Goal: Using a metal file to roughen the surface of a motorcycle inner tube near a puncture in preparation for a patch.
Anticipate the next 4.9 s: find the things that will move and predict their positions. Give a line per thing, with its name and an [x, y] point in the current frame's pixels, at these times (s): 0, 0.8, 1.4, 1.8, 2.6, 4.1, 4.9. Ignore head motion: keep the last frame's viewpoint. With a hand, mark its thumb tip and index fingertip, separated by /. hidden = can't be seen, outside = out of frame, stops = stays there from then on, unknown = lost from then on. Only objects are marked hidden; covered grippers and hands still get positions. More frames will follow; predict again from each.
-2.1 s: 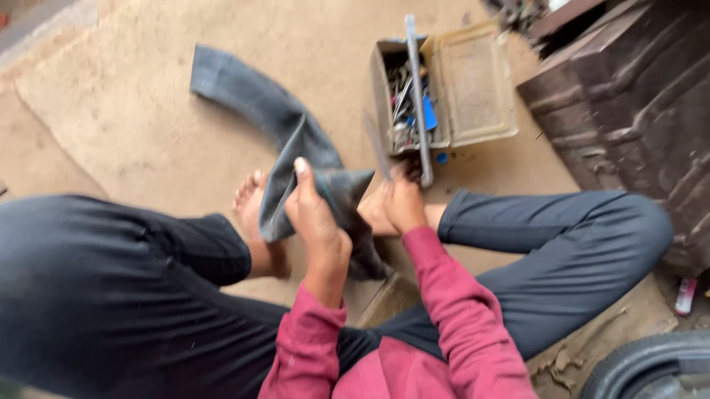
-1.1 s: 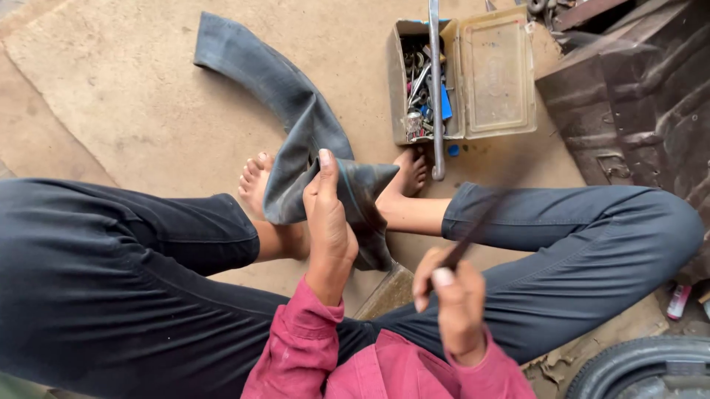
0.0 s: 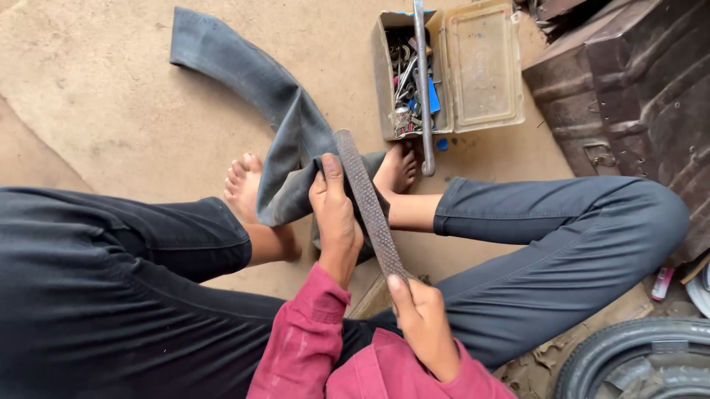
grey rubber inner tube: [300, 122] [305, 125] [302, 129] [304, 132] [332, 144] [324, 127] [325, 125]
long metal file: [371, 211] [387, 230] [393, 227] [381, 162] [529, 197] [402, 231] [394, 190]
left hand: [328, 155]/[348, 158] [336, 157]/[351, 161] [324, 159]/[346, 158] [350, 164]/[362, 168] [384, 286]/[401, 268] [356, 163]/[376, 165] [378, 168]/[385, 172]
right hand: [396, 278]/[399, 309] [402, 276]/[401, 257] [426, 289]/[419, 243] [393, 185]/[380, 155] [530, 255]/[533, 208] [419, 305]/[423, 259] [404, 270]/[414, 217]

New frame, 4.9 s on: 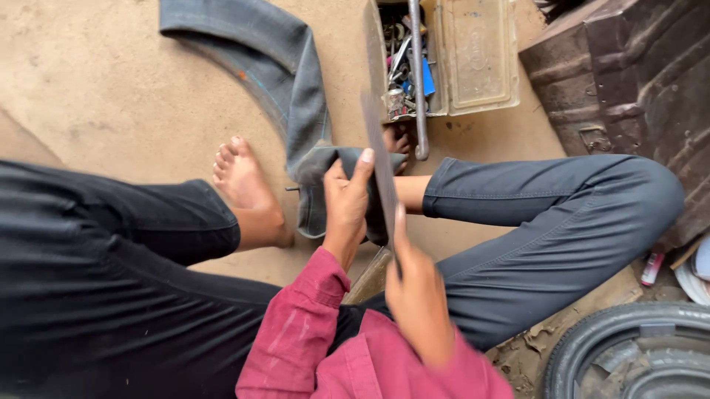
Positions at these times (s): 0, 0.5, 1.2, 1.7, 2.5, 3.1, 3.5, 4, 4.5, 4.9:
long metal file: [383, 177] [381, 199] [404, 131] [370, 191] [359, 137] [388, 152] [386, 118] [389, 128] [392, 149] [388, 194]
left hand: [366, 154]/[373, 158] [359, 145]/[369, 147] [379, 158]/[388, 158] [334, 140]/[358, 145] [339, 133]/[363, 137] [342, 134]/[362, 126] [349, 136]/[381, 134] [369, 140]/[386, 135] [360, 136]/[385, 135] [362, 140]/[374, 137]
right hand: [394, 260]/[404, 205] [397, 294]/[398, 235] [402, 222]/[413, 168] [403, 286]/[405, 224] [381, 233]/[387, 169] [410, 247]/[416, 191] [400, 215]/[405, 160] [392, 225]/[402, 170] [401, 248]/[405, 193] [397, 296]/[403, 244]

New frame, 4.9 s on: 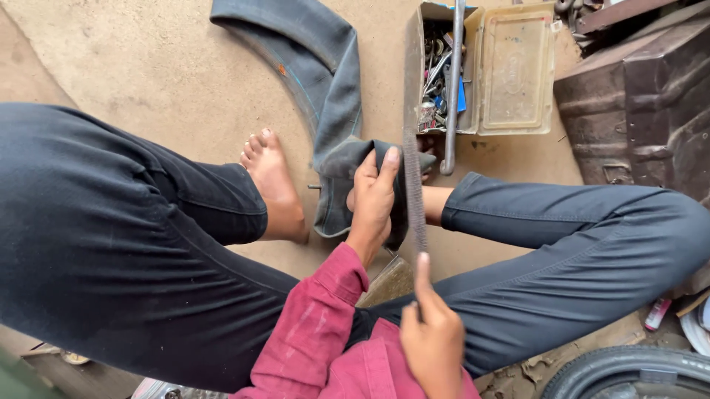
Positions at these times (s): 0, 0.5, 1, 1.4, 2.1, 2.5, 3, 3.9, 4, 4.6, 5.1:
grey rubber inner tube: [339, 109] [336, 110] [339, 116] [342, 109] [346, 117] [348, 120] [346, 123] [352, 115] [354, 115] [345, 116] [329, 116]
long metal file: [415, 205] [443, 145] [430, 129] [429, 218] [435, 194] [424, 156] [439, 150] [421, 167] [433, 135] [446, 123] [421, 122]
left hand: [394, 151]/[406, 150] [405, 167]/[408, 153] [412, 186]/[414, 159] [408, 191]/[410, 181] [413, 195]/[420, 180] [407, 187]/[414, 172] [415, 190]/[419, 163] [412, 177]/[417, 166] [415, 177]/[417, 169] [422, 181]/[422, 171] [412, 176]/[411, 174]
right hand: [414, 305]/[425, 255] [420, 270]/[451, 222] [435, 198]/[447, 159] [434, 300]/[448, 248] [436, 293]/[452, 240] [425, 244]/[435, 191] [437, 226]/[443, 172] [418, 270]/[432, 216] [422, 227]/[439, 176] [442, 209]/[454, 158] [426, 197]/[427, 145]

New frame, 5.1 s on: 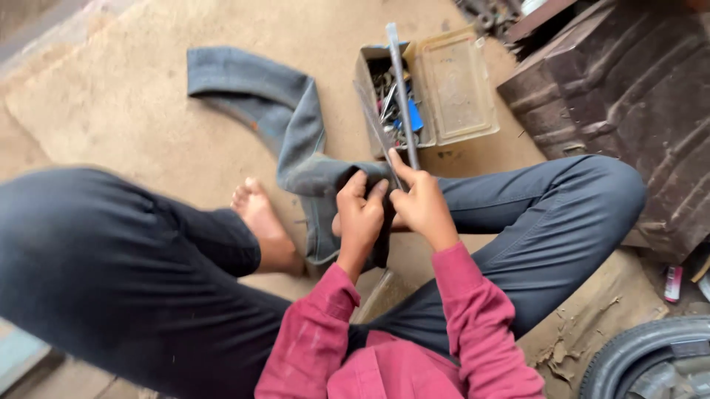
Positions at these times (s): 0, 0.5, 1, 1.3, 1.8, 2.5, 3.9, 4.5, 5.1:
grey rubber inner tube: [302, 144] [308, 136] [314, 139] [318, 142] [318, 144] [315, 136] stops
long metal file: [379, 135] [370, 127] [362, 130] [393, 195] [389, 169] [392, 211] [394, 203] [453, 228] [426, 271]
left hand: [384, 183]/[382, 181] [377, 173]/[375, 170] [371, 177]/[370, 161] [353, 166]/[360, 158] [366, 165]/[377, 162] [348, 160]/[374, 168] [355, 162]/[369, 177] [358, 170]/[380, 169] [341, 173]/[372, 167]
right hand: [397, 199]/[390, 154] [394, 194]/[387, 147] [385, 179]/[372, 142] [417, 274]/[410, 216] [406, 245]/[399, 187] [419, 301]/[413, 237] [416, 293]/[420, 240] [456, 311]/[470, 262] [475, 338]/[471, 323]

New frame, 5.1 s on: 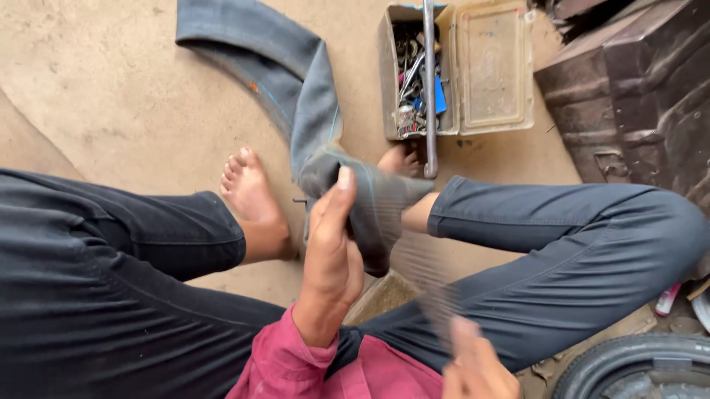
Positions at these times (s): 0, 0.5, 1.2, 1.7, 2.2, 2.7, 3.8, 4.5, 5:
grey rubber inner tube: [316, 120] [318, 118] [325, 135] [324, 137] [320, 140] [316, 142] [306, 115] [296, 107] [306, 97]
long metal file: [427, 277] [562, 219] [535, 224] [510, 226] [514, 226] [502, 221] [405, 251] [396, 154] [375, 207]
left hand: [342, 173]/[383, 166] [375, 191]/[400, 201] [415, 265]/[415, 247] [418, 250]/[416, 246] [393, 226]/[403, 235] [429, 246]/[424, 244] [349, 169]/[374, 164] [373, 159]/[374, 146] [337, 138]/[352, 135]
right hand: [472, 357]/[472, 345] [492, 324]/[501, 299] [495, 327]/[511, 297] [489, 332]/[502, 297] [490, 324]/[506, 294] [482, 312]/[498, 283] [426, 331]/[428, 297] [419, 242]/[411, 274] [409, 271]/[396, 299]

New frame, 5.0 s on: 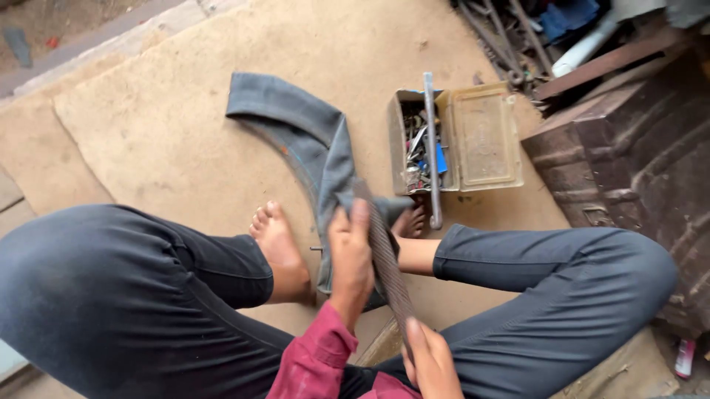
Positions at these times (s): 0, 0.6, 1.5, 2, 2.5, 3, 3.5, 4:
grey rubber inner tube: [336, 172] [333, 186] [335, 189] [338, 192] [341, 199] [342, 186] [349, 185] [425, 108]
long metal file: [386, 264] [394, 273] [428, 209] [417, 192] [428, 184] [412, 178] [593, 233] hidden
left hand: [359, 203]/[370, 201] [358, 215]/[372, 212] [379, 220]/[389, 220] [379, 220]/[390, 215] [391, 228]/[401, 227] [387, 219]/[396, 215] [418, 205]/[413, 204] outside
right hand: [416, 323]/[405, 353] [413, 350]/[423, 313] [430, 287]/[434, 257] [417, 252]/[422, 223] [426, 245]/[432, 217] [414, 239]/[421, 212] [554, 318]/[541, 327] outside

